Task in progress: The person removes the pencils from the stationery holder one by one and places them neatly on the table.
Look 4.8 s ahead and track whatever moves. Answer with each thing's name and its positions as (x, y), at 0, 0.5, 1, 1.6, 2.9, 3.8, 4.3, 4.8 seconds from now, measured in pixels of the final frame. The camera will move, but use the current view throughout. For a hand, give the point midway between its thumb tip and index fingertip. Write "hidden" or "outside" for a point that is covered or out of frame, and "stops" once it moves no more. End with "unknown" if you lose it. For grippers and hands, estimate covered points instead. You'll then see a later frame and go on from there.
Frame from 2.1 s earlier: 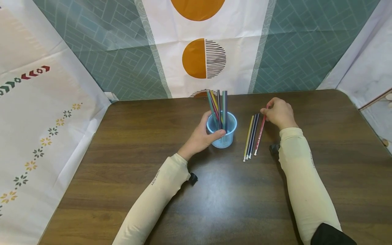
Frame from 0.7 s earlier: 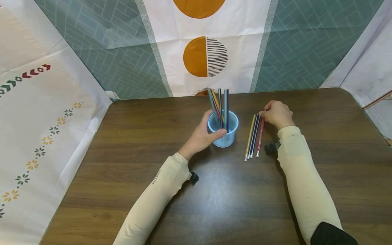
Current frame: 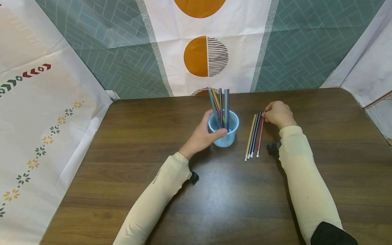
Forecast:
silver striped pencil: (228, 110) (228, 110) (228, 110) (228, 110) (229, 111) (237, 108) (245, 102) (253, 95)
right hand: (263, 113) (263, 114) (263, 114) (261, 111) (227, 105) (236, 100) (248, 88) (260, 76)

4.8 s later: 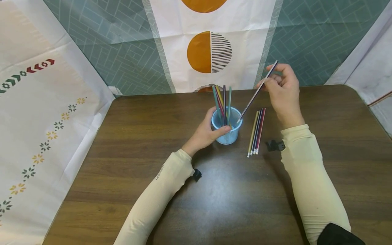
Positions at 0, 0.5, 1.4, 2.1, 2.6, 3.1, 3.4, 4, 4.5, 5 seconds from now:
silver striped pencil: (257, 92) (264, 93) (268, 101) (266, 109) (269, 119) (267, 128) (265, 131) (265, 136) stops
right hand: (265, 72) (277, 65) (279, 73) (274, 80) (275, 93) (271, 102) (268, 105) (267, 110) (267, 107) (251, 92)

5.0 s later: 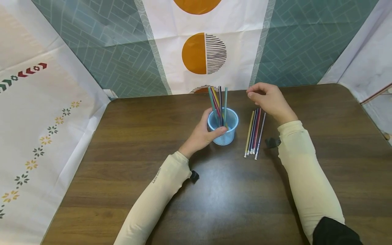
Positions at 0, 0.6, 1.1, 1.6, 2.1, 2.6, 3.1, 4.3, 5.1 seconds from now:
teal pencil: (225, 108) (226, 108) (229, 108) (232, 105) (237, 101) (239, 98) (241, 97) (248, 96) (254, 95)
right hand: (246, 92) (224, 103) (227, 104) (230, 97) (235, 85) (238, 80) (242, 77) (254, 71) (262, 69)

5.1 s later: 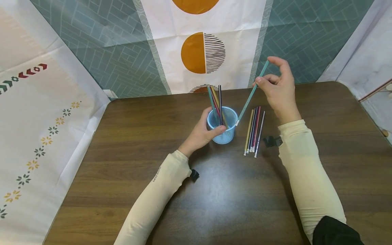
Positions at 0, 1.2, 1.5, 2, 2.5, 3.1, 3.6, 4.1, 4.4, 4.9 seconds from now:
teal pencil: (252, 93) (262, 106) (269, 118) (269, 130) (272, 133) (272, 134) (270, 133) (269, 133) (268, 133) (266, 136)
right hand: (260, 67) (271, 83) (272, 93) (269, 108) (270, 110) (269, 111) (269, 111) (268, 111) (268, 111) (263, 98)

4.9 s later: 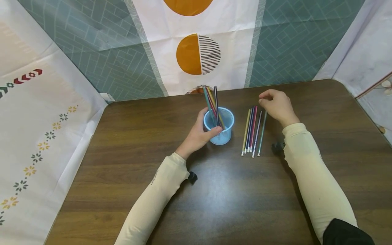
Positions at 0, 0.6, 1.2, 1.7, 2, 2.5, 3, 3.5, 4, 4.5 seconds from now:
dark blue striped pencil: (217, 107) (217, 107) (223, 109) (228, 106) (229, 105) (235, 100) (240, 97) (251, 92) (261, 91) (269, 100)
right hand: (258, 98) (227, 100) (219, 105) (225, 100) (227, 99) (235, 84) (243, 76) (260, 68) (269, 66) (275, 74)

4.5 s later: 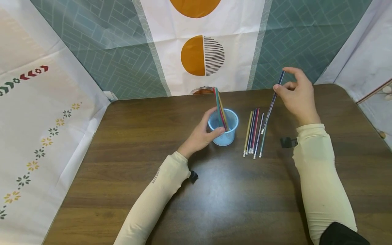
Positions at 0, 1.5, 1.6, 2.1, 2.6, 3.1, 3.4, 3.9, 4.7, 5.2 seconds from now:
dark blue striped pencil: (273, 102) (271, 131) (271, 132) (269, 134) (271, 135) (270, 133) (269, 133) (272, 124) stops
right hand: (278, 76) (274, 108) (273, 110) (271, 112) (272, 113) (271, 112) (271, 112) (268, 100) (223, 105) (220, 109)

